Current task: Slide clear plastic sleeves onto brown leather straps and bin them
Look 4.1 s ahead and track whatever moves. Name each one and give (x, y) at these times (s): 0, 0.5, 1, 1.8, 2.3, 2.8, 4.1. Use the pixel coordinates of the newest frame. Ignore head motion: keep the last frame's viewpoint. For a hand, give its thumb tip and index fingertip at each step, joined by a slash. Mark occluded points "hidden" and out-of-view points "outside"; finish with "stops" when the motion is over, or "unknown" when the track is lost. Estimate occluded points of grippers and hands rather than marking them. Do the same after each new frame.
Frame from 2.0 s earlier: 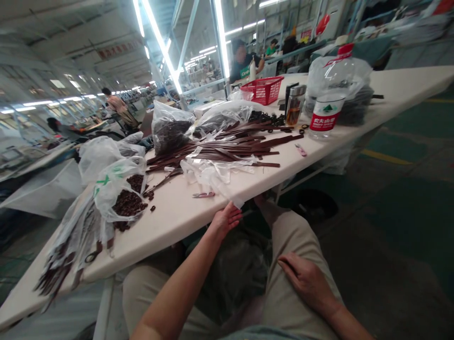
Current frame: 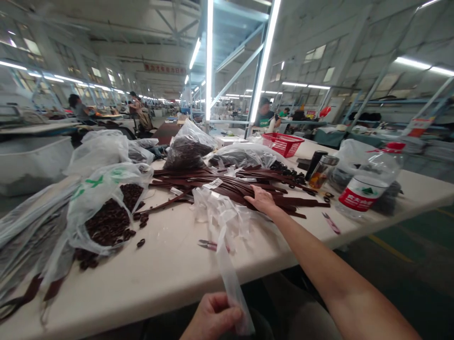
clear plastic sleeve: (232, 283) (233, 283) (235, 282) (244, 273) (249, 268) (256, 286) (238, 271)
brown leather strap: hidden (266, 201) (283, 224) (269, 218) hidden hidden outside
right hand: (246, 197)/(250, 187) (255, 187)/(256, 188) (256, 211)/(257, 208) (256, 217)/(261, 218) unknown

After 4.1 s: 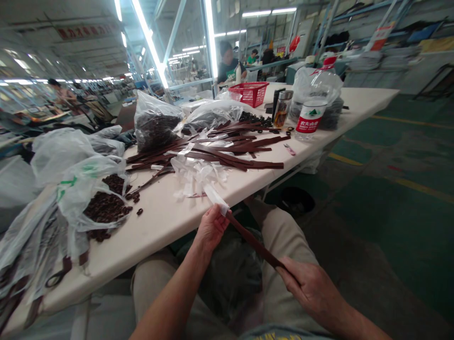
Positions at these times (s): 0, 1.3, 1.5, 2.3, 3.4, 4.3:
clear plastic sleeve: (216, 199) (219, 228) (210, 258) (235, 292) (233, 272) (243, 287)
brown leather strap: (262, 251) (258, 258) (266, 289) (276, 310) (258, 294) (276, 304)
left hand: (219, 202)/(221, 205) (221, 236)/(219, 233) (210, 260)/(210, 255) (235, 285)/(231, 285) (236, 280)/(239, 280) (213, 269)/(215, 266)
right hand: (278, 270)/(275, 274) (255, 263)/(255, 270) (268, 293)/(277, 310) (275, 310)/(289, 335) (253, 295)/(262, 314) (275, 306)/(289, 326)

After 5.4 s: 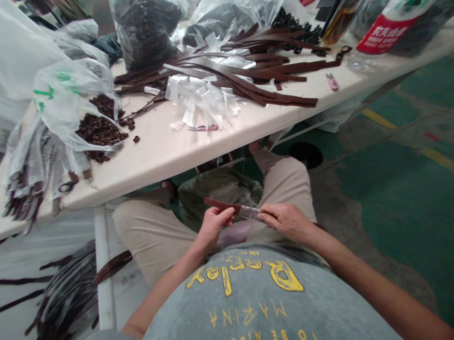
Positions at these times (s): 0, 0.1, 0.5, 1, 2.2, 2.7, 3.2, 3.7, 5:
clear plastic sleeve: (250, 212) (252, 213) (265, 207) (300, 209) (295, 215) (295, 214) (295, 214) (295, 213) (314, 220)
brown leather strap: (245, 211) (245, 212) (254, 206) (252, 210) (245, 217) (247, 216) (252, 207) (253, 206) (252, 200)
small brown keeper loop: hidden hidden hidden hidden hidden (135, 137) (135, 137) (132, 133) (241, 196)
left hand: (233, 209)/(232, 211) (236, 211)/(234, 214) (226, 203)/(229, 201) (239, 212)/(233, 195) (240, 219)/(243, 214) (238, 218)/(239, 210) (131, 140)/(133, 134) (141, 137)/(142, 136) (239, 198)/(240, 193)
right hand: (258, 215)/(263, 222) (260, 215)/(264, 220) (281, 209)/(271, 205) (244, 215)/(241, 204) (249, 216)/(243, 215) (247, 215)/(241, 214) (248, 206)/(245, 206) (248, 206)/(244, 206) (247, 203)/(245, 200)

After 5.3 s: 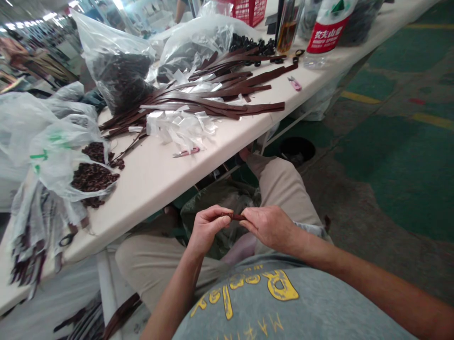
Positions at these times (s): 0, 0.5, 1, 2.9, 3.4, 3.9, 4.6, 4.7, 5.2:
clear plastic sleeve: (310, 230) hidden hidden outside (321, 219) (262, 228) (264, 218) (269, 217) (317, 213)
brown leather strap: (240, 217) (239, 219) (239, 221) outside (229, 222) (238, 221) (263, 221) (268, 220) (254, 215)
small brown keeper loop: (232, 215) (222, 213) (223, 214) hidden hidden hidden hidden hidden hidden
left hand: (231, 219)/(231, 214) (220, 214)/(220, 210) (222, 214)/(222, 210) unknown
right hand: (240, 222)/(246, 224) (245, 229)/(247, 222) (244, 229)/(251, 230) outside/(430, 124) (252, 226)/(246, 223) (268, 237)/(273, 240) (295, 231)/(305, 237) (301, 229)/(310, 236) (260, 212)/(257, 199)

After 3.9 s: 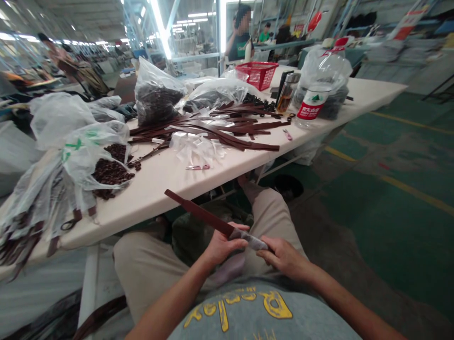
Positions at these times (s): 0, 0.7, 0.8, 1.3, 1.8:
clear plastic sleeve: (254, 242) (255, 236) (259, 236) (298, 233) (289, 234)
brown leather strap: (234, 233) (255, 235) (260, 236) (248, 231) (265, 233)
left hand: (248, 243)/(246, 230) (210, 211)/(218, 208) (199, 206)/(207, 206) (235, 225)/(228, 213) (232, 225)/(226, 214)
right hand: (258, 252)/(262, 256) (281, 249)/(289, 258) (286, 249)/(293, 258) (253, 227)/(252, 217) (236, 232)/(234, 228)

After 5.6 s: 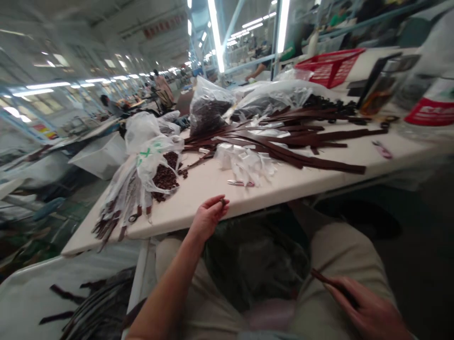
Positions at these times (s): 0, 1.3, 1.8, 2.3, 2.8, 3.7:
brown leather strap: (337, 286) (305, 284) (296, 279) (290, 278) (293, 283) (286, 279)
small brown keeper loop: (224, 201) (281, 269) (283, 271) (280, 266) (276, 265) (277, 273)
left hand: (222, 201)/(221, 197) (285, 275)/(287, 265) (281, 269)/(284, 265) (279, 269)/(282, 264) (274, 266)/(276, 261) (299, 293)/(298, 280)
right hand: (328, 288)/(322, 286) (297, 282)/(292, 281) (294, 283)/(292, 279) (292, 286)/(297, 293) (294, 296)/(299, 295) (291, 290)/(294, 289)

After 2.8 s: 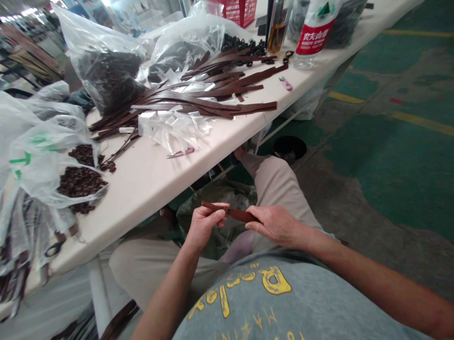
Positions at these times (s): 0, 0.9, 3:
left hand: (224, 212)/(228, 207) (245, 222)/(245, 212) (17, 243)/outside

